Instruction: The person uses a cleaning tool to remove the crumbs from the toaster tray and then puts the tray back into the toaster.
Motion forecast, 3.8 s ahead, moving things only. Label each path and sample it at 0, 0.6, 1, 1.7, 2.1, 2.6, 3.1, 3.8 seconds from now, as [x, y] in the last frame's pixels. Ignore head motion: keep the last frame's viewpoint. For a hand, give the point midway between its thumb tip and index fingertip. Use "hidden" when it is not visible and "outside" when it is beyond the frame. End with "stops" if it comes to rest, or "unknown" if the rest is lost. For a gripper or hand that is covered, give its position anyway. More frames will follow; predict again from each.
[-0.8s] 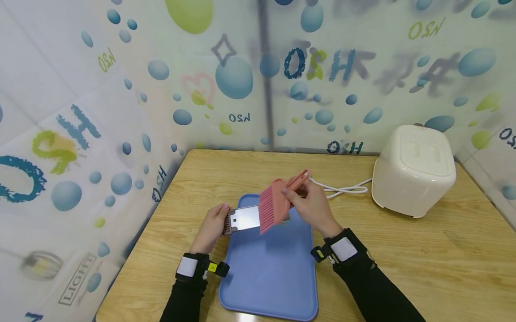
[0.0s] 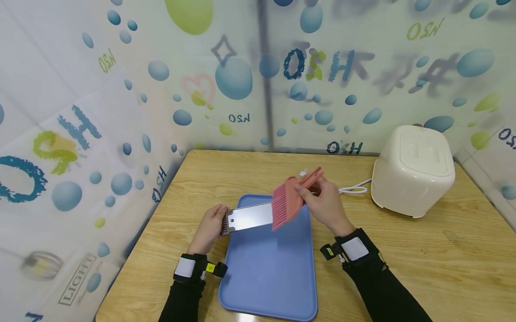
pink hand brush: [293, 197] [299, 195] [300, 188] [260, 199] [253, 205] [261, 205] [271, 203] [282, 200]
right hand: [305, 185] [310, 183] [313, 176] [270, 187] [263, 195] [271, 194] [281, 192] [294, 189]

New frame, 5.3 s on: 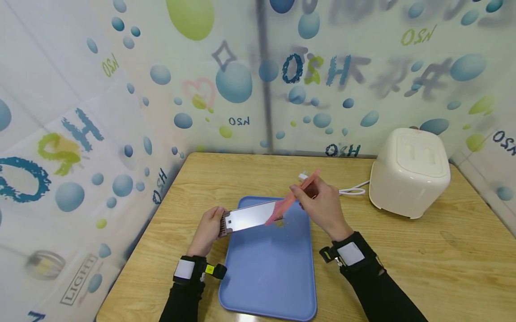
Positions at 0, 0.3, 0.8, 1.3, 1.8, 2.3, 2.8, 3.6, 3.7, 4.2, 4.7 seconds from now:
pink hand brush: [289, 202] [290, 202] [290, 203] [290, 203] [297, 183] [270, 185] [255, 203] [267, 203] [268, 203] [272, 202] [278, 202]
right hand: [303, 190] [303, 192] [303, 192] [303, 192] [311, 172] [285, 173] [265, 190] [279, 191] [280, 191] [282, 191] [289, 190]

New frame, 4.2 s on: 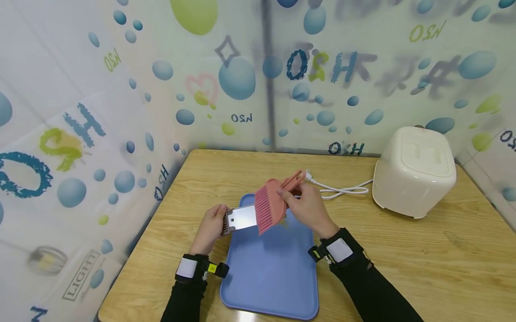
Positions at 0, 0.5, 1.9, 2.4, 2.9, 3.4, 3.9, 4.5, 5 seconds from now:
pink hand brush: [276, 200] [282, 200] [289, 201] [290, 203] [291, 203] [290, 189] [279, 188] [265, 203] [272, 204]
left hand: [234, 209] [234, 209] [231, 208] [231, 207] [232, 207] [232, 207] [240, 206] [245, 207] [244, 208]
right hand: [286, 189] [293, 188] [301, 191] [304, 193] [306, 192] [305, 179] [294, 174] [276, 190] [284, 190]

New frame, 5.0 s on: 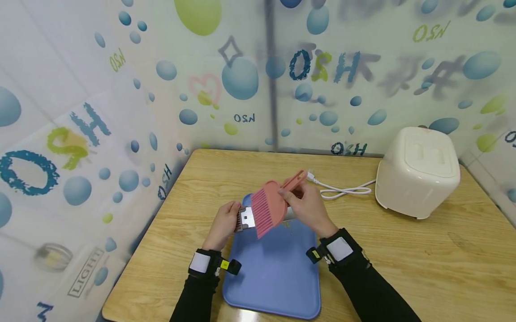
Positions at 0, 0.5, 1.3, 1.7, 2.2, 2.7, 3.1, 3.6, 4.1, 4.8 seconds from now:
pink hand brush: [275, 203] [283, 201] [292, 198] [294, 197] [291, 199] [292, 203] [294, 204] [294, 204] [302, 196] [358, 195]
left hand: [247, 207] [242, 207] [236, 208] stops
right hand: [287, 189] [295, 188] [304, 184] [305, 183] [306, 188] [305, 193] [307, 193] [308, 192] [319, 184] [379, 180]

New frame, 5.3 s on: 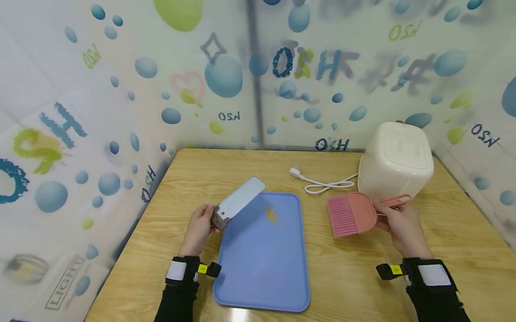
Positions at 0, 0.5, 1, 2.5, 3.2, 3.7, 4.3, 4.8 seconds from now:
pink hand brush: [363, 212] [362, 225] [365, 230] [360, 245] stops
metal toaster crumb tray: [239, 201] [239, 200] [239, 200] [244, 200] [254, 188] [261, 185] [266, 187] [308, 190]
left hand: [222, 206] [222, 207] [222, 207] [228, 208] [243, 199] [255, 200] [262, 205] [301, 208]
right hand: [383, 198] [384, 214] [396, 221] [344, 204] [275, 209] [272, 209] [280, 211] [320, 215]

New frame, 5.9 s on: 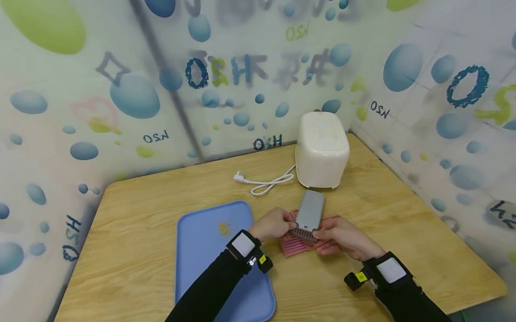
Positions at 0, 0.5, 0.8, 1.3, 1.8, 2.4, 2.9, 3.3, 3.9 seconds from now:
metal toaster crumb tray: [309, 214] [317, 209] [321, 208] [323, 206] [323, 202] [322, 200] [322, 200] [324, 201] [322, 196]
left hand: [301, 227] [312, 224] [318, 226] [322, 226] [320, 217] [316, 210] [315, 143] [327, 143] [326, 144]
right hand: [318, 233] [331, 229] [338, 225] [341, 225] [339, 217] [340, 211] [339, 214] [340, 215] [339, 205]

